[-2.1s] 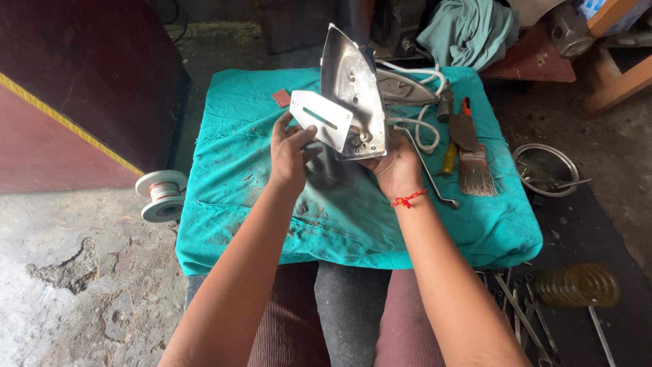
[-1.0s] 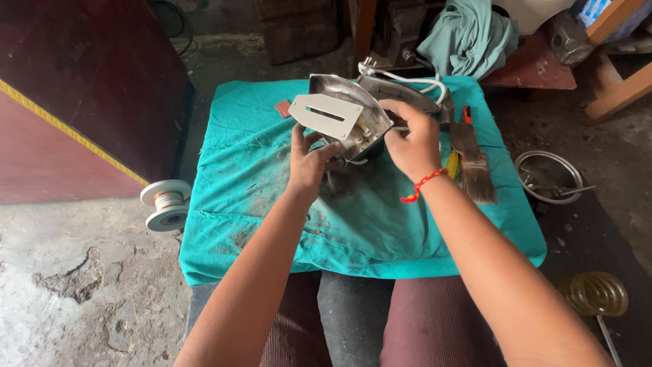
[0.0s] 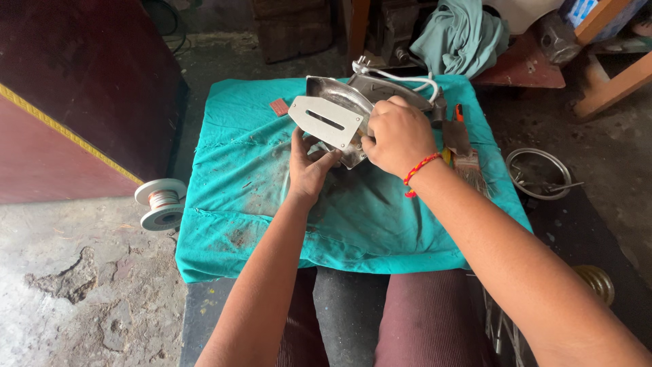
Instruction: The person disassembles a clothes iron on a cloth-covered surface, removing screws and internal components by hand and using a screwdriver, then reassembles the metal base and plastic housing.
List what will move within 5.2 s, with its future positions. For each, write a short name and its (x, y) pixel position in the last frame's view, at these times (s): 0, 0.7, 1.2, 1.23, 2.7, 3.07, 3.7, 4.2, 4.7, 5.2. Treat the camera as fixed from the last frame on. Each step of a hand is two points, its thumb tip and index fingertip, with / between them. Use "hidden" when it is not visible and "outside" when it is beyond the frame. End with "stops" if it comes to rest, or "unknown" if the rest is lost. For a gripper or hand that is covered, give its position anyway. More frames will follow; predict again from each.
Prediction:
right hand: (366, 138)/(376, 137) (368, 145)/(377, 143) (369, 145)/(371, 140) (370, 145)/(370, 141) (360, 153)/(364, 152) (358, 155)/(366, 152) (362, 152)/(368, 142) (366, 149)/(362, 141) (364, 153)/(366, 143) (341, 159)/(348, 110)

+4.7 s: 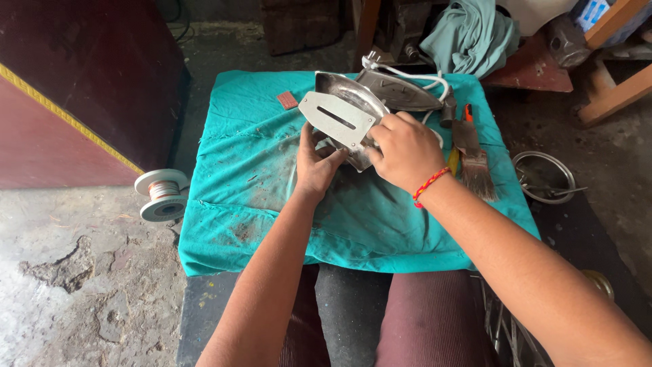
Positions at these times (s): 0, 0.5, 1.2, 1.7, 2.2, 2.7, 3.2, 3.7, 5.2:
chrome iron housing with black handle: (352, 110) (348, 108) (352, 123) (355, 120) (355, 121) (356, 121) (346, 115) (347, 116) (338, 127)
slotted gray heating element plate: (336, 118) (335, 118) (348, 99) (511, 77) (481, 130) stops
left hand: (346, 151)/(319, 117) (345, 150)/(318, 116) (346, 152)/(319, 112) (346, 152)/(320, 113) (345, 152)/(320, 114) (345, 153)/(320, 117) (338, 147)/(322, 117) (335, 147)/(321, 120) (335, 152)/(331, 124)
right hand: (373, 150)/(376, 140) (350, 156)/(359, 106) (359, 122)/(371, 82) (503, 103)/(535, 71) (467, 150)/(506, 133) (420, 136)/(417, 127) (362, 159)/(351, 156) (351, 165)/(357, 166) (341, 116)/(349, 115)

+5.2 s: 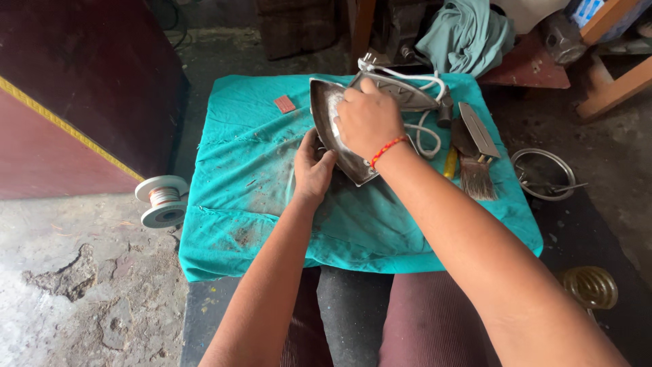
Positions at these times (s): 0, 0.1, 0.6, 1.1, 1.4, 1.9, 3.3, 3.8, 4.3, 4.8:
chrome iron housing with black handle: (336, 128) (335, 128) (339, 135) (331, 132) (324, 133) (339, 139) (346, 139) (349, 145) (348, 146) (345, 142)
left hand: (333, 153)/(329, 125) (335, 154)/(329, 125) (336, 155)/(332, 127) (314, 148)/(317, 124) (317, 139)/(318, 125) (333, 136)/(328, 125) (332, 135)/(325, 124) (344, 135)/(340, 127) (344, 128)/(347, 127) (327, 141)/(317, 142)
right hand: (339, 118)/(347, 117) (340, 117)/(347, 117) (343, 122)/(348, 121) (404, 157)/(407, 141) (394, 162)/(396, 156) (403, 158)/(405, 141) (362, 151)/(364, 135) stops

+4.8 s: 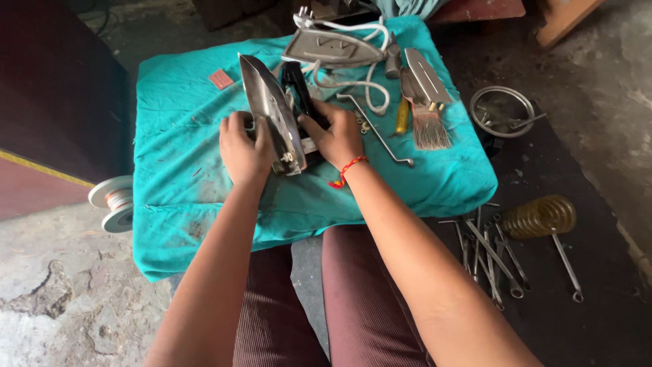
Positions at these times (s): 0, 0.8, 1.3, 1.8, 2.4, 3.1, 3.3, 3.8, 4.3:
ribbed yellow plastic jar of tools: (539, 218) (539, 218) (539, 218) (539, 218) (539, 218) (539, 218) (532, 223) (532, 200) (354, 157)
right hand: (302, 119)/(305, 103) (302, 119)/(306, 105) (300, 119)/(305, 104) (301, 118)/(305, 106) (301, 118)/(305, 107) (525, 226)/(548, 216) (525, 232)/(534, 230) (547, 198)/(553, 191) (383, 177)/(364, 175)

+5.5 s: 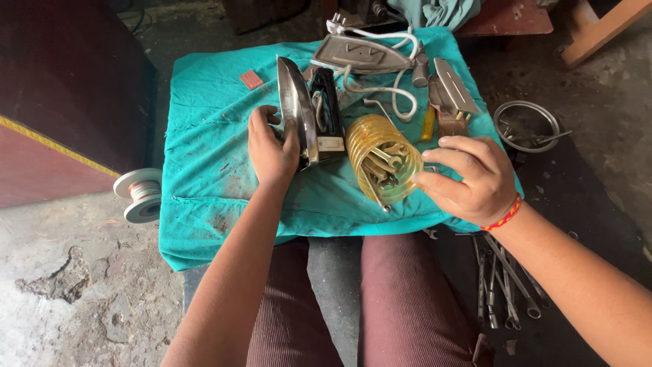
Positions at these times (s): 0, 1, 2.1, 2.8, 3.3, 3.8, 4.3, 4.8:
chrome iron housing with black handle: (307, 114) (318, 106) (318, 106) (318, 106) (318, 106) (311, 104) (310, 106) (307, 108)
ribbed yellow plastic jar of tools: (383, 158) (392, 148) (391, 155) (384, 147) (376, 146) (512, 47) (492, 107) (583, 103)
left hand: (290, 122)/(274, 112) (390, 178)/(395, 164) (365, 231)/(372, 217) (371, 119)/(366, 117) (307, 107)/(292, 92) (304, 134)/(289, 128) (307, 136)/(290, 134) (304, 138)/(291, 132)
right hand: (417, 176)/(417, 175) (422, 173)/(420, 169) (427, 176)/(417, 173) (408, 162)/(409, 153) (398, 169)/(399, 156) (533, 78)/(552, 63) (505, 126)/(518, 116) (602, 133)/(608, 127)

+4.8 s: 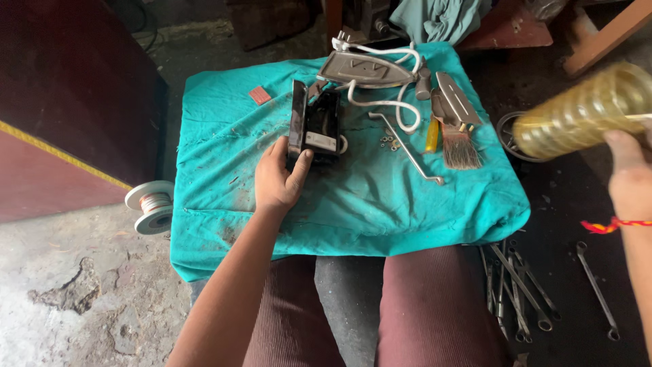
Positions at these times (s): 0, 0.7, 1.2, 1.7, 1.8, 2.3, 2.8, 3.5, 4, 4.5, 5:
chrome iron housing with black handle: (314, 123) (318, 116) (314, 118) (313, 108) (313, 106) (319, 105) stops
ribbed yellow plastic jar of tools: (583, 112) (559, 231) stops
left hand: (310, 151)/(297, 145) (312, 149)/(295, 145) (310, 130)/(294, 128) (315, 149)/(301, 131) (317, 151)/(303, 137) (321, 150)/(302, 136) (321, 150)/(302, 136) (322, 152)/(305, 131) (323, 151)/(303, 133) (319, 147)/(300, 131) (317, 141)/(299, 134)
right hand: (604, 140)/(609, 134) (554, 155)/(560, 153) (330, 122)/(346, 108) (322, 145)/(343, 89) (321, 146)/(340, 88) (330, 148)/(343, 92) (327, 145)/(344, 92) (331, 146)/(344, 96) (333, 145)/(340, 95) (331, 147)/(342, 98) (336, 149)/(340, 99)

